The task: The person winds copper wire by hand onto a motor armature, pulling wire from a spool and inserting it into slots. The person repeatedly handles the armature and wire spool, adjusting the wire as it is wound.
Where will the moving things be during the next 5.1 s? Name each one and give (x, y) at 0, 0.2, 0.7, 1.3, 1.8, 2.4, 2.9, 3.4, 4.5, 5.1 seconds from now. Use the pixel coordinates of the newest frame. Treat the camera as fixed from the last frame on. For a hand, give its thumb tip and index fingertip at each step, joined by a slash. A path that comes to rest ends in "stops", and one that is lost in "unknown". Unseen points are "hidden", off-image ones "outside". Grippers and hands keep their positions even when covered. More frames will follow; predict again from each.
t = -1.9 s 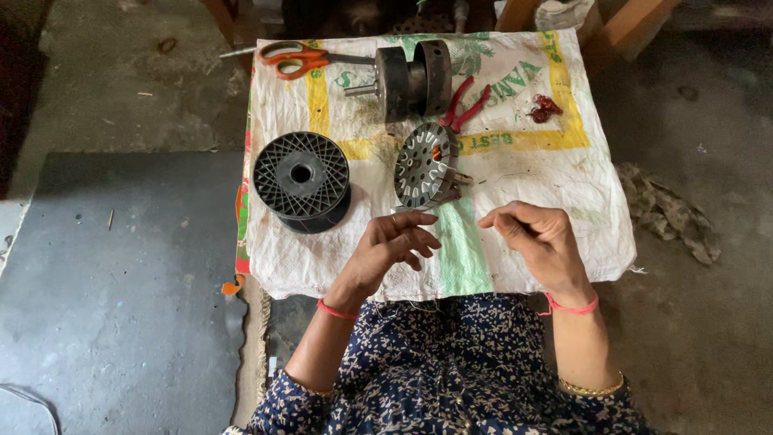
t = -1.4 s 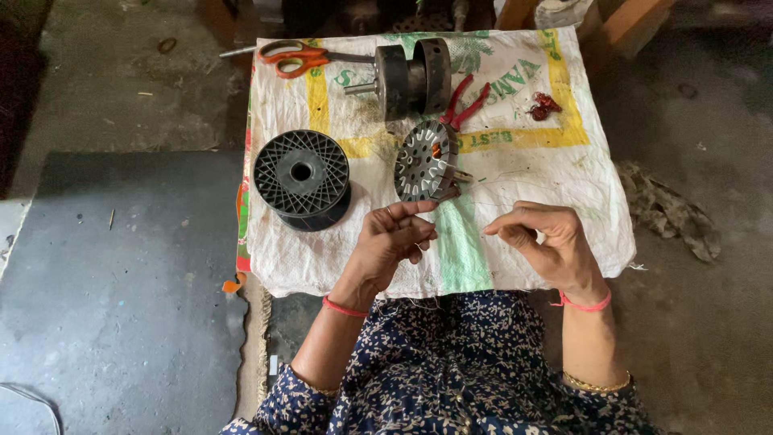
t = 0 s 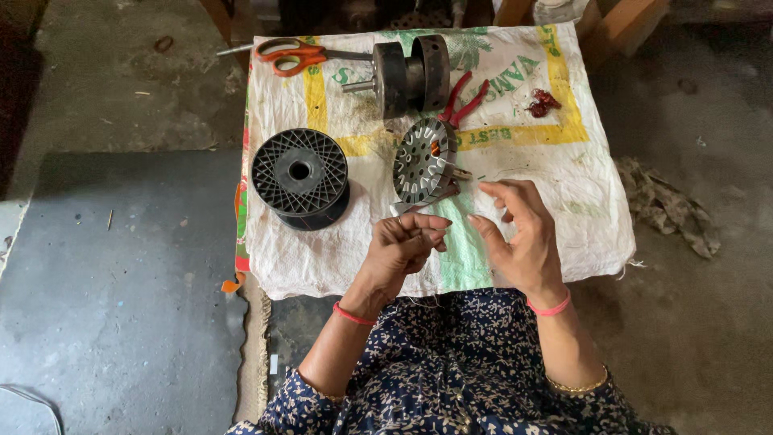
thin copper wire strand: (465, 211) (463, 205) (456, 223) (463, 217) (481, 222) (493, 217) (475, 220) (439, 215) stops
left hand: (438, 236)/(444, 224) (426, 229)/(434, 220) (442, 244)/(443, 234) (414, 207)/(428, 220) (411, 210)/(427, 218) (419, 214)/(429, 216) (424, 213)/(435, 216) (427, 204)/(439, 209) (444, 235)/(447, 231) (415, 213)/(426, 215)
right hand: (473, 216)/(483, 186) (492, 203)/(492, 178) (466, 218)/(465, 207) (505, 216)/(514, 218) (537, 218)/(540, 221) (560, 212)/(557, 216) (520, 219)/(519, 228) (450, 223)/(450, 194) (435, 213)/(438, 208) (451, 230)/(457, 227)

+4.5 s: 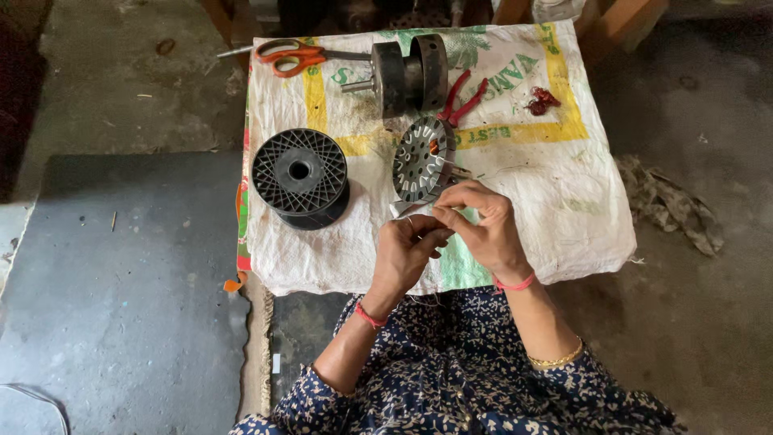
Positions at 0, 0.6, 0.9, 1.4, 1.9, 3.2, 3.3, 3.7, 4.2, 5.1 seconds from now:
thin copper wire strand: (437, 221) (440, 216) (443, 210) (434, 204) (424, 209) (453, 213) (443, 212) (464, 222) (451, 210) (422, 213)
left hand: (443, 233)/(447, 229) (415, 211)/(426, 213) (411, 214)/(424, 218) (388, 209)/(399, 215) (340, 215)/(348, 220) (420, 211)/(426, 216) (406, 200)/(418, 214) (423, 204)/(431, 213) (418, 203)/(424, 240) (327, 213)/(328, 222)
right hand: (435, 210)/(437, 206) (451, 228)/(457, 225) (461, 212)/(465, 213) (478, 206)/(481, 208) (498, 203)/(501, 205) (477, 212)/(477, 212) (476, 214)/(477, 215) (498, 231)/(496, 237) (472, 217)/(477, 212) (505, 211)/(508, 190)

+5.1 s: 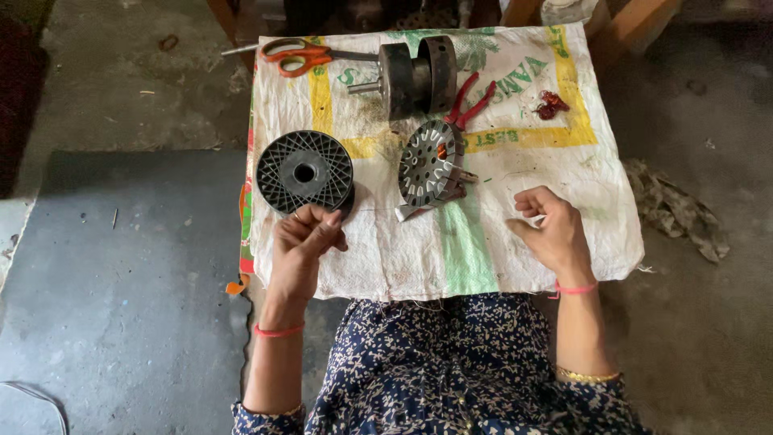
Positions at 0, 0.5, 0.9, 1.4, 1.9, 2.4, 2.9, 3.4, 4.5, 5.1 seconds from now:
black spool of copper wire: (306, 178) (306, 178) (306, 178) (306, 178) (306, 178) (317, 164) (364, 48) (314, 151) stops
thin copper wire strand: (429, 217) (388, 211) (378, 196) (300, 147) (345, 150) (268, 184) (327, 211) (402, 296) (470, 199) (455, 206)
left hand: (333, 216)/(334, 225) (373, 211)/(377, 223) (345, 215)/(337, 210) (255, 158)/(254, 169) (275, 172)/(275, 176) (281, 174)/(281, 179) (315, 214)/(318, 222) (407, 285)/(413, 282) (290, 190)/(311, 197) (213, 214)/(230, 216)
right hand: (513, 216)/(516, 195) (402, 222)/(401, 201) (415, 182)/(416, 186) (340, 136)/(344, 141) (364, 139)/(367, 139) (362, 139)/(354, 155) (440, 73)/(416, 71) (367, 166)/(362, 168) (559, 198)/(560, 192) (603, 179)/(600, 182)

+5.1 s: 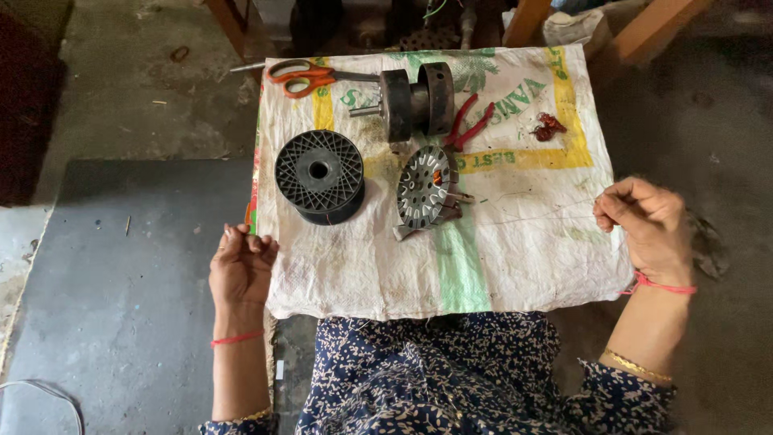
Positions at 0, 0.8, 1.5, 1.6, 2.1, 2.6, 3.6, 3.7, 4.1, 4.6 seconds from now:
thin copper wire strand: (459, 225) (503, 204) (454, 212) (467, 210) (480, 195) (438, 219) (462, 238) (466, 233) (448, 230) (448, 235)
left hand: (227, 229)/(243, 232) (447, 254)/(443, 238) (352, 211)/(358, 224) (338, 209)/(343, 224) (323, 225)/(324, 241) (233, 221)/(238, 237) (458, 248)/(437, 228) (459, 245)/(437, 225) (438, 231)/(439, 234) (441, 227)/(439, 236)
right hand: (607, 200)/(604, 203) (550, 197)/(552, 200) (528, 214)/(529, 217) (542, 213)/(545, 219) (603, 166)/(614, 179) (607, 197)/(610, 196) (468, 243)/(433, 198) (466, 238)/(434, 195) (460, 235)/(457, 200) (454, 244)/(472, 241)

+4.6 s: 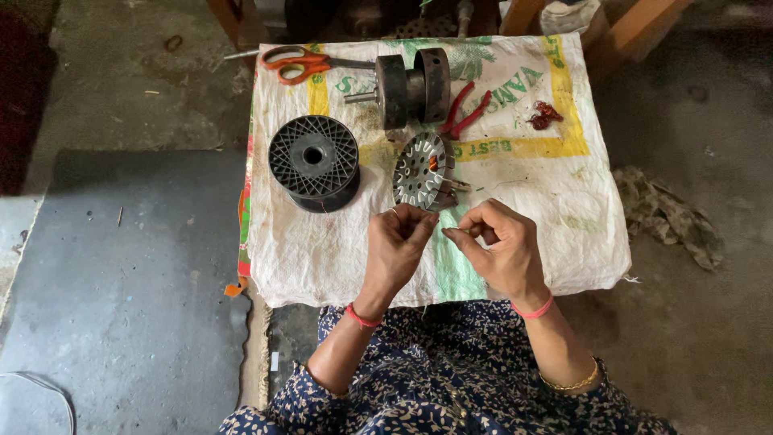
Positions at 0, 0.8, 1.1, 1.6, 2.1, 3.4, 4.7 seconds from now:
thin copper wire strand: (441, 225) (502, 214) (483, 190) (399, 211) (448, 218) (414, 244) (478, 253)
left hand: (434, 217)/(432, 227) (359, 214)/(356, 249) (355, 212)/(351, 247) (386, 197)/(385, 232) (412, 229)/(409, 242) (373, 241)/(373, 247) (330, 277)/(301, 226)
right hand: (447, 233)/(465, 231) (567, 209)/(574, 204) (559, 216)/(560, 209) (434, 262)/(433, 216) (487, 208)/(479, 219) (457, 242)/(448, 255) (535, 220)/(524, 238)

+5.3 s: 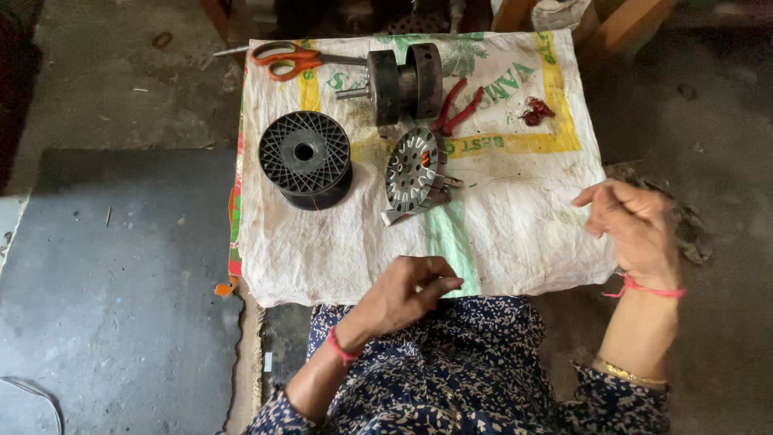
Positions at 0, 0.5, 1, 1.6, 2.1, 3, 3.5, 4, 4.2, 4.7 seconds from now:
black spool of copper wire: (306, 160) (306, 160) (306, 160) (306, 160) (306, 160) (306, 160) (312, 145) (302, 149) (327, 168) (367, 226)
thin copper wire strand: (519, 248) (466, 238) (467, 268) (477, 279) (480, 222) (355, 217) (339, 207) (329, 234) (331, 242) (403, 183)
left hand: (456, 282)/(455, 291) (312, 278)/(316, 276) (429, 271)/(412, 275) (477, 283)/(465, 277) (391, 249)/(377, 253) (336, 141)/(301, 108) (374, 170)/(319, 97) (311, 158)/(271, 108) (320, 180)/(289, 127) (333, 271)/(336, 156)
right hand: (597, 195)/(587, 216) (634, 188)/(631, 184) (509, 261)/(497, 268) (488, 254)/(470, 240) (570, 198)/(574, 186) (366, 231)/(363, 233) (325, 241)/(324, 222) (334, 270)/(350, 273) (340, 281)/(356, 283) (400, 158)/(398, 168)

